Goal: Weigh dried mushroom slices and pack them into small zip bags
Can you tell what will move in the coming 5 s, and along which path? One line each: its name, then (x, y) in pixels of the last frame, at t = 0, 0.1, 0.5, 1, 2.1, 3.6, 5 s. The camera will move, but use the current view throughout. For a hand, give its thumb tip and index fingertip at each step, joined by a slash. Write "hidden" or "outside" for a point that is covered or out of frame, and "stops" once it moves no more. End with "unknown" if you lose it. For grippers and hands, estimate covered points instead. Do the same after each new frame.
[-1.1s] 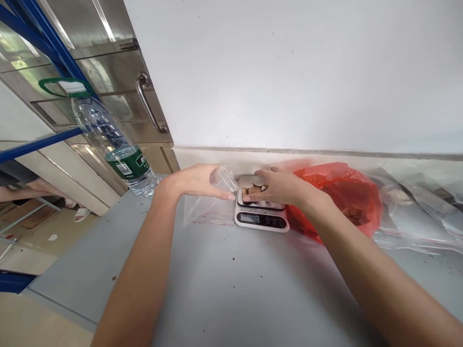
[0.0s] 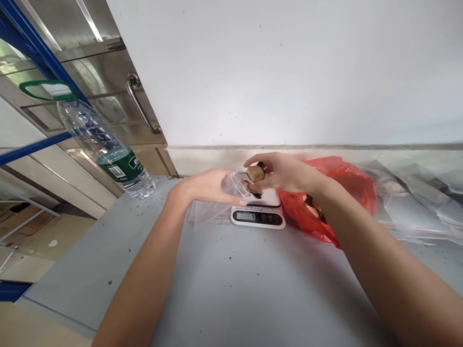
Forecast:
small clear zip bag: (219, 198) (220, 198) (212, 195) (211, 200) (273, 178) (268, 176) (274, 188)
portion of dried mushroom slices: (255, 177) (248, 180) (246, 190) (249, 191) (276, 205) (258, 198) (259, 204)
left hand: (250, 204)/(243, 182) (253, 203)/(242, 191) (239, 189)/(232, 178) (237, 200)/(227, 190) (276, 164)/(269, 162) (271, 157)/(264, 166) (288, 164)/(294, 170)
right hand: (255, 188)/(244, 172) (252, 189)/(233, 168) (241, 160)/(242, 165) (251, 188)/(248, 191) (279, 158)/(302, 164) (281, 166)/(314, 173) (283, 199)/(290, 196)

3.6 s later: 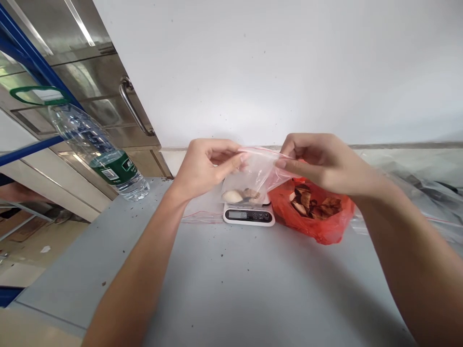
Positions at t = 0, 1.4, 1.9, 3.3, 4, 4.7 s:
small clear zip bag: (252, 176) (259, 187) outside (413, 189) stops
portion of dried mushroom slices: (242, 197) (244, 203) (361, 156) (396, 175) stops
left hand: (255, 158)/(249, 167) (270, 165)/(275, 170) (280, 143)/(288, 140) (261, 178)/(255, 194) (259, 180)/(256, 195) (255, 180)/(250, 195)
right hand: (264, 167)/(294, 173) (266, 197)/(275, 195) (435, 133)/(412, 131) (320, 207)/(306, 198) unknown

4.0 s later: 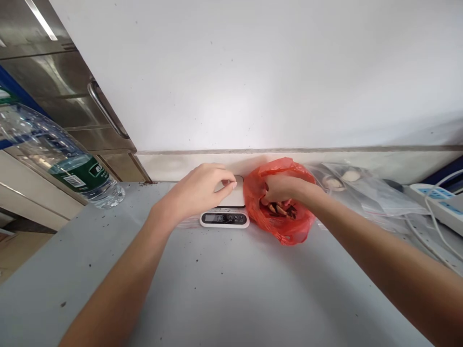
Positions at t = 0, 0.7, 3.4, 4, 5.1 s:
small clear zip bag: hidden hidden (178, 210) (179, 211) (189, 193)
portion of dried mushroom slices: hidden (283, 176) (213, 196) stops
left hand: (230, 184)/(227, 199) (226, 185)/(223, 199) (178, 216)/(178, 217) (179, 215)/(179, 216) (210, 220)/(218, 160)

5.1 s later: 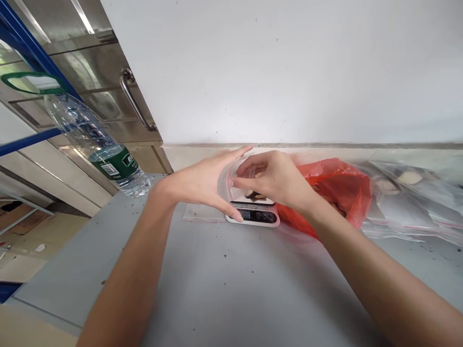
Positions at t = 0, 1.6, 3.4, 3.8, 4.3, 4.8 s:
small clear zip bag: (223, 185) (226, 188) (228, 177) (245, 189) (260, 179) (259, 175)
portion of dried mushroom slices: (255, 195) (248, 177) (223, 197) (240, 212) (254, 197) (250, 197)
left hand: (248, 215)/(253, 152) (259, 208)/(245, 175) (244, 182)/(243, 140) (252, 177)/(252, 142) (248, 156)/(238, 168) (237, 147)/(235, 158)
right hand: (226, 183)/(241, 186) (250, 186)/(246, 191) (256, 165)/(254, 171) (260, 170)/(270, 174) (278, 166)/(296, 169) (277, 163)/(306, 166)

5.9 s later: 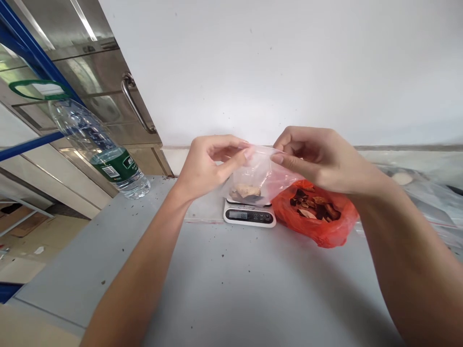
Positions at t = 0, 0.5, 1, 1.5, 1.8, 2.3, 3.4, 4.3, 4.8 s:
small clear zip bag: (257, 175) (260, 177) (266, 181) (255, 184) (259, 176) (262, 178) (345, 174) (384, 179) (411, 187)
portion of dried mushroom slices: (246, 193) (250, 194) (258, 197) (240, 203) (245, 196) (248, 201) (305, 182) (388, 165) (398, 166)
red plastic bag of mushroom slices: (315, 207) (315, 207) (315, 207) (315, 207) (315, 207) (315, 207) (315, 207) (319, 199) (314, 186)
left hand: (257, 153)/(252, 159) (263, 150)/(254, 156) (267, 160)/(257, 162) (256, 158)/(247, 166) (263, 153)/(245, 159) (251, 149)/(250, 154) (311, 165)/(298, 146) (310, 240)/(319, 223) (281, 200)/(286, 212)
right hand: (259, 165)/(285, 168) (254, 165)/(289, 171) (257, 166)/(273, 173) (255, 173)/(279, 181) (271, 168)/(296, 177) (270, 175)/(325, 173) (377, 174)/(351, 182) (385, 188)/(362, 177) (341, 170)/(318, 149)

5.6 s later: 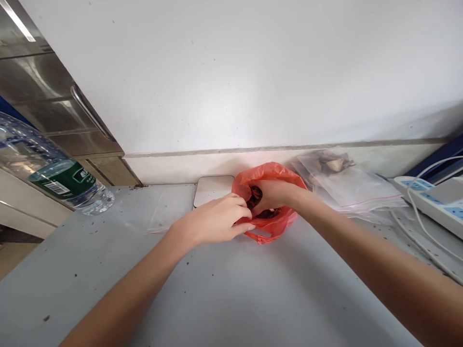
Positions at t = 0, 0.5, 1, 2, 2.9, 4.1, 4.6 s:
portion of dried mushroom slices: hidden (249, 197) (245, 192) (235, 180) (214, 192) (214, 191) hidden
left hand: (252, 224)/(247, 236) (241, 208)/(227, 219) (240, 210)/(225, 214) (192, 198)/(196, 191) (189, 197)/(193, 187) (192, 191)/(200, 182) (226, 200)/(239, 200)
right hand: (255, 213)/(261, 208) (251, 212)/(252, 210) unknown

